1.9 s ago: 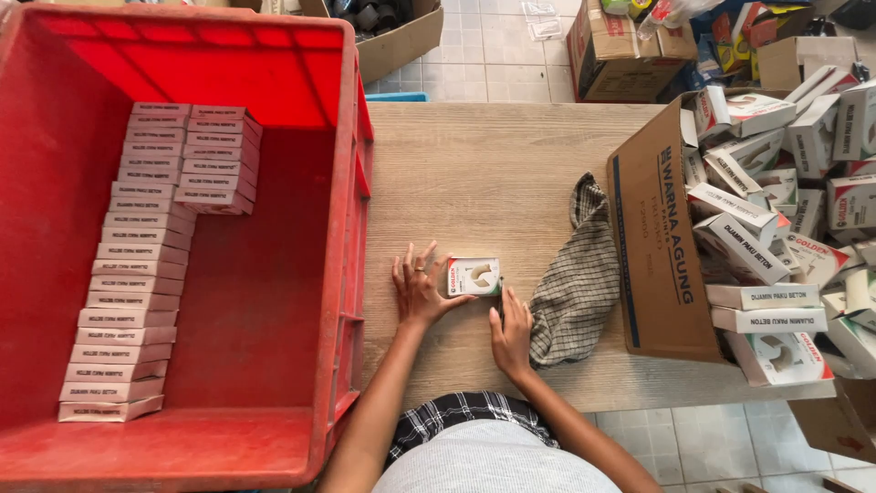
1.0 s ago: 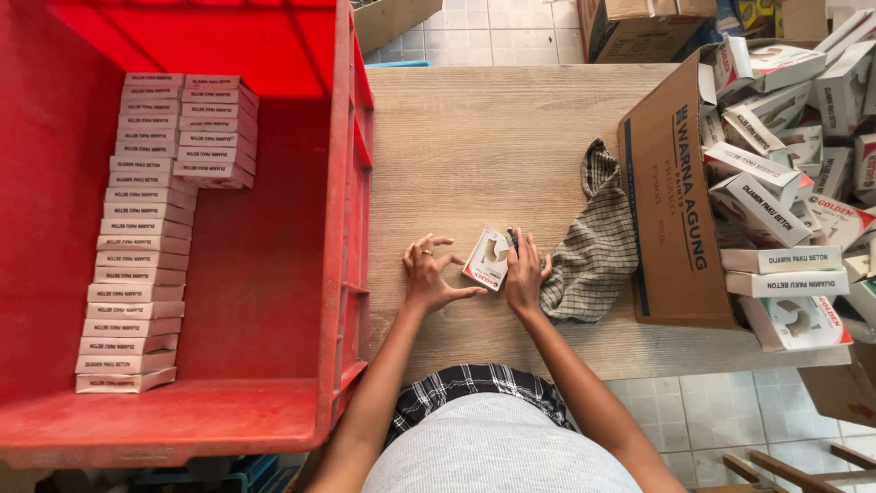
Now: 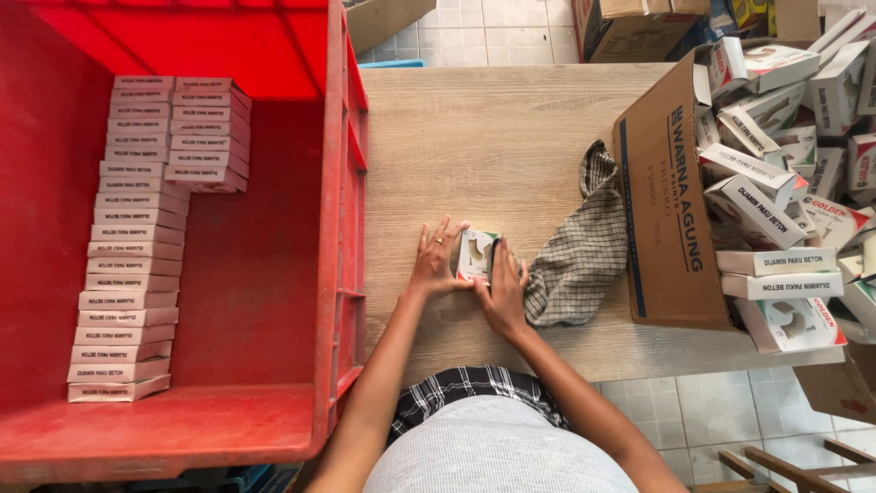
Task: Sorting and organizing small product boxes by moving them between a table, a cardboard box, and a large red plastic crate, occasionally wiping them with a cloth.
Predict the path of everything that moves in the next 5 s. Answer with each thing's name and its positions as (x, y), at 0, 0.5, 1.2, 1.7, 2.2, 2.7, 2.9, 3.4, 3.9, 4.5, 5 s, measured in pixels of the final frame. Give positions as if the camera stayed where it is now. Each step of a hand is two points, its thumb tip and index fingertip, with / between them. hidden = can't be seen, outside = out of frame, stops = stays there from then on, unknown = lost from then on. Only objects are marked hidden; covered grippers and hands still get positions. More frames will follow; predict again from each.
small white product box: (478, 256) (478, 252) (476, 261) (478, 258) (479, 251) (479, 249) (480, 248) (474, 247) (483, 235) (470, 218) (466, 216)
left hand: (472, 289)/(468, 225) (471, 289)/(468, 226) (469, 292)/(468, 227) (470, 290)/(465, 227) (495, 287)/(447, 241) (468, 277)/(458, 231) (467, 277)/(457, 231) (464, 279)/(456, 232) (465, 231)/(453, 249) (452, 263)/(440, 223) (457, 259)/(439, 221)
right hand: (472, 277)/(495, 242) (452, 309)/(458, 259) (465, 287)/(476, 243) (514, 224)/(493, 230) (491, 273)/(508, 244) (506, 267)/(514, 236) (479, 293)/(495, 257) (451, 283)/(463, 236) (503, 241)/(507, 222) (445, 260)/(440, 236) (448, 289)/(444, 238)

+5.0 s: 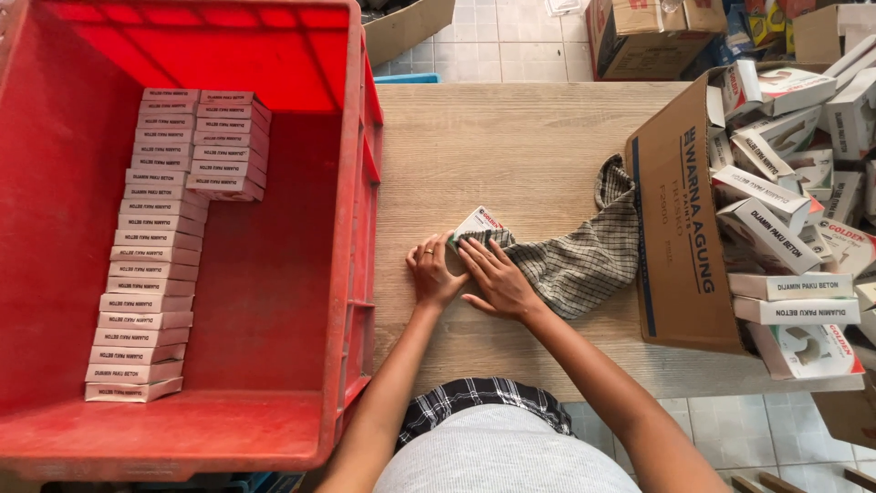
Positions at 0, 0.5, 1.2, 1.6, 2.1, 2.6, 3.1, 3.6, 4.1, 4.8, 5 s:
small white product box: (478, 229) (480, 228) (480, 248) (487, 254) (486, 253) (483, 242) (371, 222) (125, 208) (203, 201) (212, 202) (197, 202)
checkered cloth: (582, 260) (582, 262) (588, 260) (597, 260) (552, 247) stops
left hand: (467, 271)/(451, 233) (468, 270)/(452, 233) (461, 244)/(463, 250) (462, 252)/(460, 258) (454, 249)/(450, 242) (470, 242)/(458, 244) (399, 275)/(335, 214) (85, 201)/(80, 185) (68, 165)/(160, 196) (110, 204)/(168, 200) (115, 212)/(169, 204)
right hand: (458, 300)/(456, 249) (453, 292)/(455, 251) (489, 242)/(482, 220) (507, 281)/(515, 255) (504, 251)/(527, 230) (496, 236)/(512, 234) (440, 250)/(420, 203) (198, 197)/(186, 206) (229, 174)/(258, 184) (228, 180)/(253, 198) (202, 182)/(233, 199)

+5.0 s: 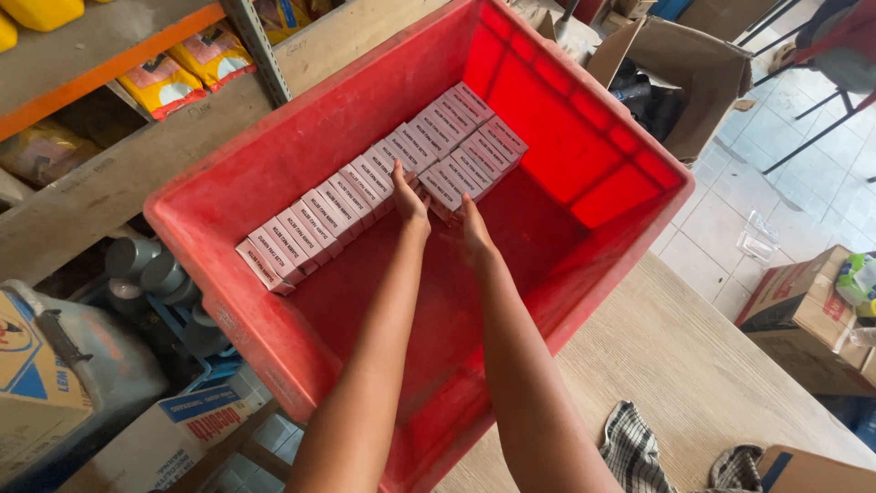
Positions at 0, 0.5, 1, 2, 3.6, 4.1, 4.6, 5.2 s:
small white product box: (441, 193) (441, 191) (461, 192) (465, 209) stops
left hand: (393, 157)/(413, 171) (453, 210)/(454, 188) (473, 209)/(478, 189) outside unknown
right hand: (466, 190)/(458, 209) (444, 210)/(459, 215) (365, 267)/(364, 244) (825, 488)/(829, 482) unknown

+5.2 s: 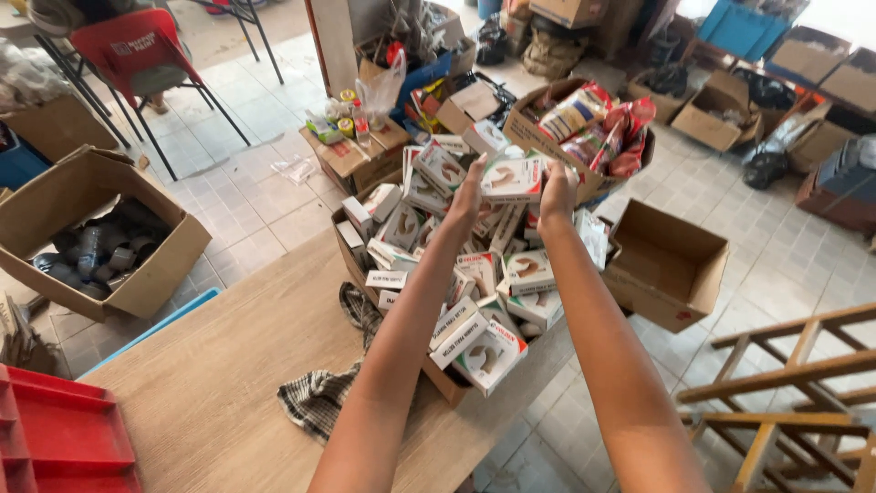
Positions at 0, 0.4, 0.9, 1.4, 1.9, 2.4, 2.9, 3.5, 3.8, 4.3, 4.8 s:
small white product box: (512, 179) (472, 154) (252, 293) (186, 414) (261, 451) (260, 456) (262, 459) stops
checkered cloth: (326, 390) (326, 390) (326, 390) (326, 390) (326, 390) (340, 393) (308, 427) (293, 432) (296, 430) (298, 423) (301, 418)
left hand: (492, 150)/(489, 172) (425, 144)/(448, 162) (227, 335)/(259, 304) (160, 458)/(217, 422) (245, 484)/(275, 465) outside/(208, 464) outside/(239, 446) stops
right hand: (544, 159)/(542, 161) (518, 144)/(508, 126) (276, 240)/(238, 249) (164, 363)/(161, 382) (235, 423)/(238, 435) (310, 398)/(300, 404) outside/(250, 482) outside/(237, 482) (259, 492)/(230, 468) outside/(237, 474) (258, 481)/(240, 453)

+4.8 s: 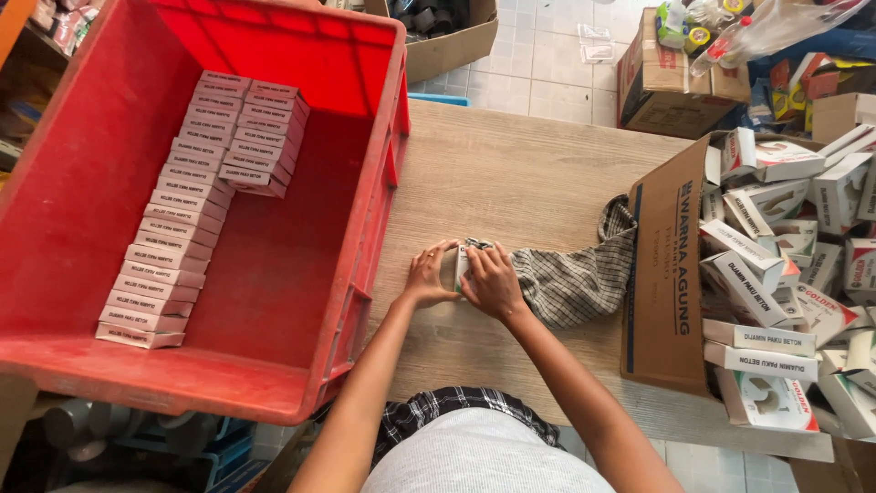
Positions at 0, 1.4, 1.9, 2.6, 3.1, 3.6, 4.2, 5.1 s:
right hand: (461, 278)/(467, 248) (470, 289)/(469, 259) (481, 306)/(480, 277) (474, 284)/(481, 252) (470, 286)/(476, 250) (459, 293)/(465, 253) (486, 316)/(476, 287) (476, 309)/(473, 277)

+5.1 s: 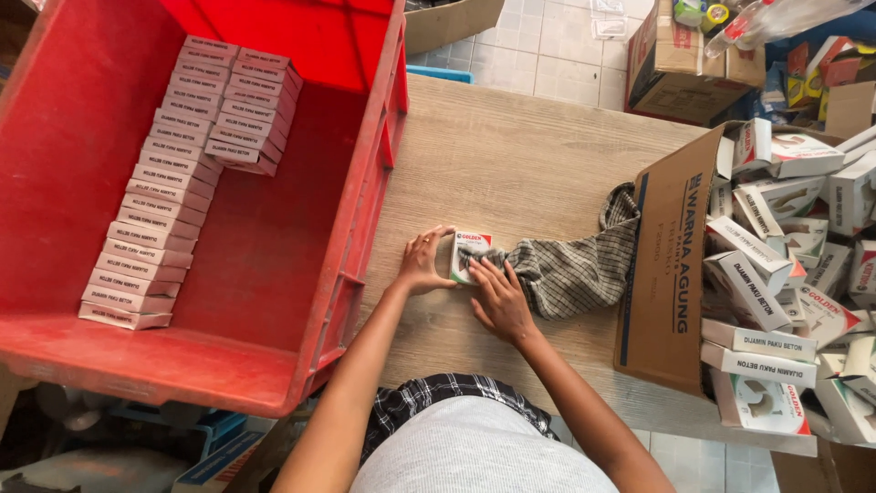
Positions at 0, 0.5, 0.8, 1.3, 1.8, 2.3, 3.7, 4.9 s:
left hand: (452, 288)/(453, 229) (453, 288)/(453, 228) (451, 290)/(454, 229) (451, 289)/(452, 231) (455, 289)/(453, 231) (456, 289)/(452, 231) (455, 290)/(452, 231) (474, 288)/(470, 242)
right hand: (472, 301)/(469, 268) (483, 276)/(479, 247) (474, 238)/(478, 220) (487, 220)/(483, 210) (481, 271)/(497, 247) (484, 270)/(504, 246) (488, 262)/(501, 245) (495, 281)/(517, 257)

